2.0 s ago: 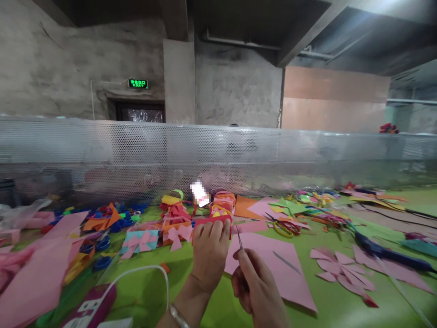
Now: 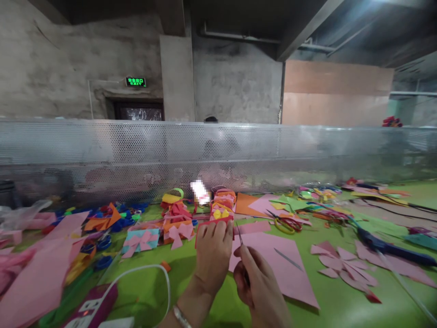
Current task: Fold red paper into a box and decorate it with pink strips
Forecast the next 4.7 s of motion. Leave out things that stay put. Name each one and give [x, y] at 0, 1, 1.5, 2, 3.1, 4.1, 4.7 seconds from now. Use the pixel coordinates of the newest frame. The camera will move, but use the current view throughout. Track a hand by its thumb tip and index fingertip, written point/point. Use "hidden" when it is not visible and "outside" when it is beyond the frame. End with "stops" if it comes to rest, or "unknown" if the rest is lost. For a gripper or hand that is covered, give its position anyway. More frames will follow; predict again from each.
red folded paper box: [214, 223] [233, 219] [217, 214] [216, 218] [224, 222] [237, 252] [237, 258]
small thread snips: [241, 239] [271, 230] stops
blue hot glue gun: [384, 247] [384, 247] [384, 247] [384, 247] [384, 247] [382, 239] [301, 245]
left hand: [227, 231]/[231, 221] [225, 224]/[224, 214] unknown
right hand: [238, 243]/[236, 260] [219, 245]/[219, 239] [217, 231]/[217, 229] [224, 236]/[221, 240] [236, 216]/[242, 220] [389, 239]/[387, 235] [303, 253]/[301, 268]

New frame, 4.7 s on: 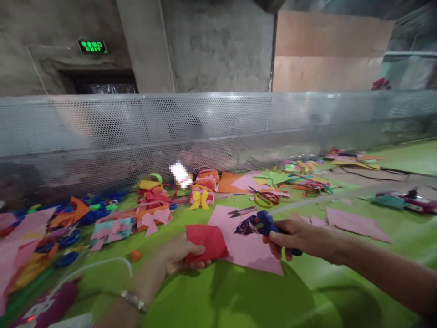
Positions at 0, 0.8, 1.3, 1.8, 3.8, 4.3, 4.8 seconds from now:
red folded paper box: [206, 242] [206, 243] [206, 242] [206, 242] [174, 267] [192, 248] [189, 248]
blue hot glue gun: [265, 226] [252, 230] [250, 230] [251, 232] [334, 211] stops
right hand: [266, 234]/[267, 245] [250, 229]/[263, 254] [246, 230]/[262, 255] [246, 233]/[263, 257] [195, 237]/[191, 233] [199, 216]/[196, 209] [204, 217]/[198, 204]

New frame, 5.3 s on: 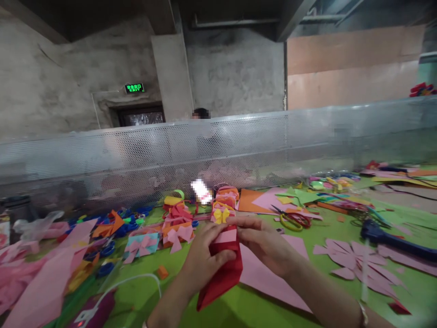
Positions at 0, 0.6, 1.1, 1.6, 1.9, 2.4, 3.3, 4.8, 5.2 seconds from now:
red folded paper box: [223, 269] [223, 273] [221, 278] [224, 283] [223, 289] [220, 284] [221, 281] [220, 285] [215, 281]
left hand: [238, 253]/[230, 225] [238, 256]/[229, 226] [235, 262]/[230, 229] [239, 264]/[237, 249] [240, 265]/[234, 278] [235, 247]/[235, 272] [240, 250]/[234, 269] unknown
right hand: [235, 237]/[227, 222] [239, 244]/[228, 226] [239, 250]/[234, 235] [238, 253]/[229, 239] [240, 258]/[233, 253] [242, 248]/[241, 247] [251, 250]/[241, 258] [241, 259]/[232, 261] [247, 237]/[239, 236]

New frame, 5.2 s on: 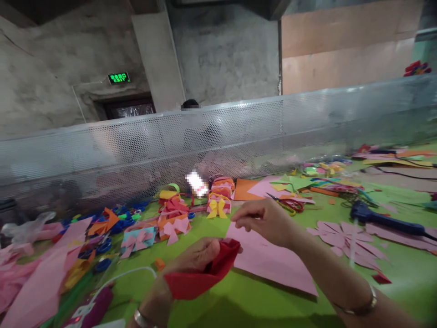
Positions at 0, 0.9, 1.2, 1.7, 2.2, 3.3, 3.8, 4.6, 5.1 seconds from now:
red folded paper box: [207, 272] [191, 288] [194, 291] [203, 253] [209, 225] [219, 233] [218, 233] [217, 226] [175, 224]
left hand: [223, 239]/[238, 259] [207, 242]/[226, 279] [231, 265]/[242, 263] [200, 218]/[216, 231] [196, 220]/[195, 219] [212, 233]/[209, 214] [216, 230]/[209, 217] [217, 233]/[208, 205] [188, 239]/[190, 226]
right hand: [239, 227]/[231, 226] [230, 266]/[226, 281] [228, 273]/[234, 294] [232, 227]/[229, 228] [238, 230]/[230, 215] [229, 231]/[220, 211] [237, 229]/[220, 215] [230, 230]/[224, 220] [257, 201]/[252, 202]

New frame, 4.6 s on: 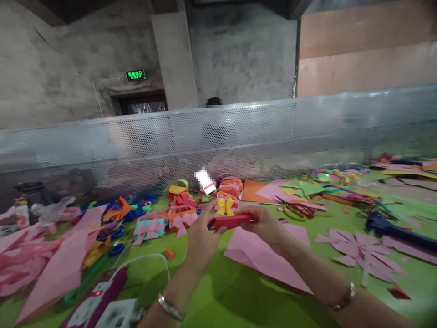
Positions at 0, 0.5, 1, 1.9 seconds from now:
red folded paper box: [230, 220] [186, 216] [192, 229] [192, 229]
left hand: [227, 228]/[219, 201] [198, 232]/[199, 220] [255, 279]/[258, 254] unknown
right hand: [241, 227]/[235, 217] [272, 199]/[266, 200] [323, 251]/[308, 235] outside/[285, 283]

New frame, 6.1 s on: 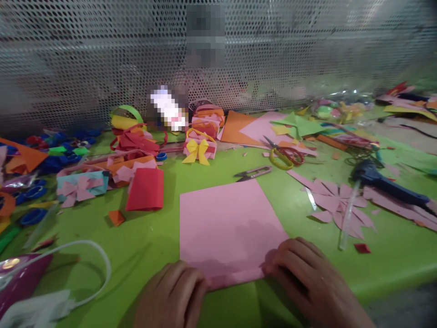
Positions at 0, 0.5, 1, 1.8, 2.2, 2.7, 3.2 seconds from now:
right hand: [271, 266]/[268, 271] [268, 265]/[268, 271] [286, 254]/[283, 253] [292, 262]/[284, 247] [284, 254]/[281, 264] [281, 249]/[281, 256] [284, 251]/[278, 258]

